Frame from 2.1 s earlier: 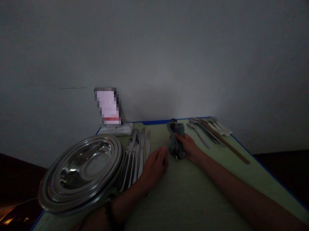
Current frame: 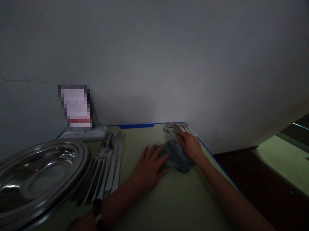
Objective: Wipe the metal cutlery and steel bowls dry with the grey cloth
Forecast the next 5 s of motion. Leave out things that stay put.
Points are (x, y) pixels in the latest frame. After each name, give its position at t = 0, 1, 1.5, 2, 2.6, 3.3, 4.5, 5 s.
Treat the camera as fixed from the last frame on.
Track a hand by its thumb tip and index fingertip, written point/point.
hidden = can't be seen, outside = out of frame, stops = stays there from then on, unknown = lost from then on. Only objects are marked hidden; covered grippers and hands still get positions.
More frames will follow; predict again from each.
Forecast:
grey cloth: (176, 156) (176, 156) (176, 156) (176, 156) (157, 167) (156, 159) (161, 146) (161, 146)
steel table knife: (119, 162) (119, 162) (119, 162) (119, 162) (119, 162) (119, 162) (130, 155) (133, 154)
left hand: (166, 169)/(169, 156) (160, 169)/(160, 166) (160, 169)/(159, 166) (160, 168)/(160, 166) (139, 168)/(135, 154) (122, 172)/(126, 163) (127, 160)/(129, 154) (129, 166)/(132, 152)
right hand: (179, 136)/(176, 134) (175, 139)/(171, 136) (175, 137)/(173, 136) (174, 136)/(172, 134) (150, 146)/(148, 142) (150, 141)/(149, 137) (161, 143)/(157, 136) (160, 137)/(158, 136)

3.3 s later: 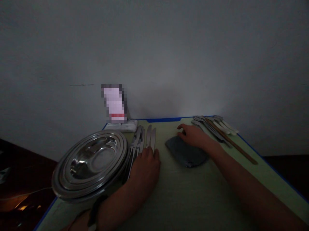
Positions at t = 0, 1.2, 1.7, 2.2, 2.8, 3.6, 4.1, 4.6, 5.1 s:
grey cloth: (186, 152) (192, 139) (193, 139) (184, 138) (174, 136) (174, 140) (175, 133) (173, 137) (178, 132)
steel table knife: (153, 145) (164, 146) (166, 146) (168, 149) (166, 129) (165, 133) (167, 129) (173, 131) (166, 131)
left hand: (155, 160)/(157, 153) (158, 150)/(159, 145) (160, 155)/(161, 143) (168, 150)/(168, 142) (164, 142)/(165, 137) (167, 146)/(168, 142) (167, 144)/(165, 146) (170, 149)/(165, 149) (165, 145)/(162, 145)
right hand: (179, 134)/(177, 129) (191, 136)/(186, 129) (191, 130)/(188, 129) unknown

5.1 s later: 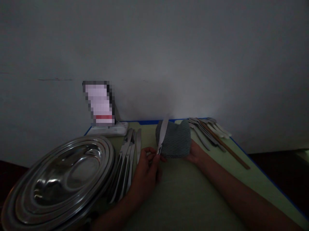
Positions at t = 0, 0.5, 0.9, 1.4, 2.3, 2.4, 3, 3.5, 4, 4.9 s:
grey cloth: (174, 139) (171, 139) (175, 134) (171, 142) (185, 139) (185, 140) (177, 144) (191, 138) (188, 140) (173, 147)
steel table knife: (161, 142) (166, 146) (171, 151) (166, 141) (177, 156) (177, 157) (171, 157) (185, 165) (182, 161) (173, 145)
left hand: (159, 154)/(156, 154) (164, 158)/(161, 155) (169, 164)/(170, 160) (163, 156)/(164, 154) (175, 180)/(181, 178) (176, 181)/(181, 181) (171, 170)/(176, 174) (184, 218)/(189, 206) (180, 198)/(187, 193) (175, 174)/(170, 171)
right hand: (175, 134)/(173, 136) (170, 138)/(165, 139) (175, 130)/(175, 129) (173, 144)/(170, 143) (182, 128)/(182, 131) (180, 129)/(182, 132) (175, 129)/(175, 135) (185, 126)/(186, 130) (182, 127)/(185, 132) (173, 131)/(169, 139)

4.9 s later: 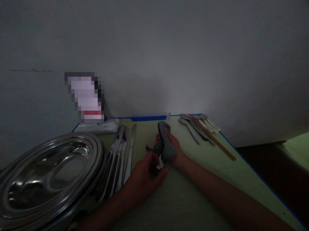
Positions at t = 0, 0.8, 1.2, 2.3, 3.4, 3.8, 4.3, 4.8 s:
grey cloth: (165, 143) (160, 142) (167, 145) (159, 149) (163, 143) (162, 142) (157, 145) (160, 142)
steel table knife: (164, 141) (163, 142) (163, 145) (159, 141) (165, 136) (164, 135) (158, 138) (159, 139)
left hand: (166, 169)/(161, 166) (156, 159)/(151, 161) (160, 161)/(154, 158) (164, 162)/(159, 160) (167, 168)/(161, 160) (169, 169)/(161, 161) (164, 162)/(162, 164) (159, 161)/(160, 167)
right hand: (164, 127)/(161, 136) (165, 128)/(160, 130) (163, 128)/(162, 132) (157, 132)/(154, 138) (165, 128)/(157, 132) (165, 128)/(152, 130) (155, 143)/(150, 136) (159, 135)/(155, 135)

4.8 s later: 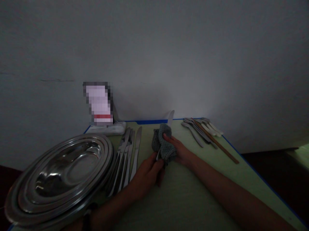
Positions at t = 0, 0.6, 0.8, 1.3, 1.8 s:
grey cloth: (164, 142) (162, 147) (162, 147) (175, 142) (192, 128)
steel table knife: (164, 140) (162, 143) (162, 144) (168, 154) (176, 155)
left hand: (163, 160)/(164, 166) (168, 162)/(163, 178) (166, 160)/(161, 181) (171, 166)/(164, 184) (173, 172)/(164, 188)
right hand: (164, 136)/(159, 137) (159, 145)/(157, 143) (160, 140)/(157, 143) (174, 126)/(174, 134) (193, 112)/(194, 124)

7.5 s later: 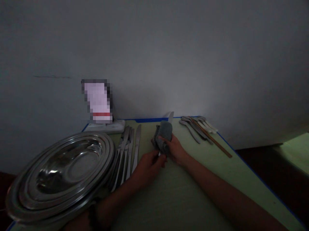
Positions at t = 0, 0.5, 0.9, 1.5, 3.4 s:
grey cloth: (163, 137) (164, 138) (165, 139) (176, 132) hidden
steel table knife: (165, 137) (165, 136) (165, 136) (174, 151) (165, 142)
left hand: (165, 156)/(164, 165) (164, 150)/(164, 167) (168, 155)/(166, 167) (171, 173)/(165, 184) (170, 164)/(168, 175)
right hand: (158, 137)/(160, 131) (162, 133)/(158, 133) (167, 129)/(160, 134) (178, 122)/(175, 125) unknown

